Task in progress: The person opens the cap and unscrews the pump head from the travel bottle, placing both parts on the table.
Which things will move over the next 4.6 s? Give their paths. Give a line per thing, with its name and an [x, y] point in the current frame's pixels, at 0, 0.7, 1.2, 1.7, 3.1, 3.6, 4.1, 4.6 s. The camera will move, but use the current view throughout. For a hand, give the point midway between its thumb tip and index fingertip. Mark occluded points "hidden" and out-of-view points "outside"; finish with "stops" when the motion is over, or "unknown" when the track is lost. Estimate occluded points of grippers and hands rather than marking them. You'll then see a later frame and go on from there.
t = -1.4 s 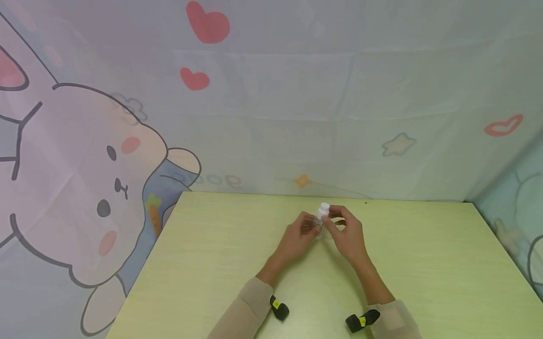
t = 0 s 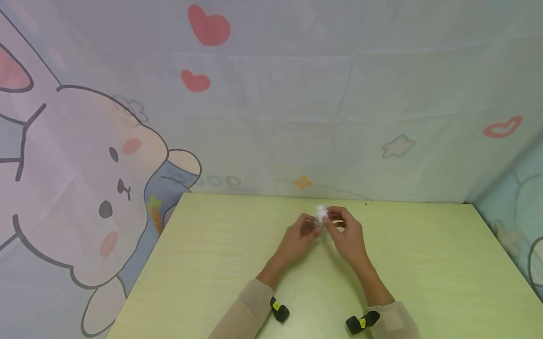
white pump head: [322, 213] [322, 213] [323, 214] [323, 215] [334, 212] [338, 213] [340, 215] [342, 216]
right hand: [320, 211] [321, 211] [323, 210] [323, 212] [335, 210] [338, 212] [341, 213] [342, 215]

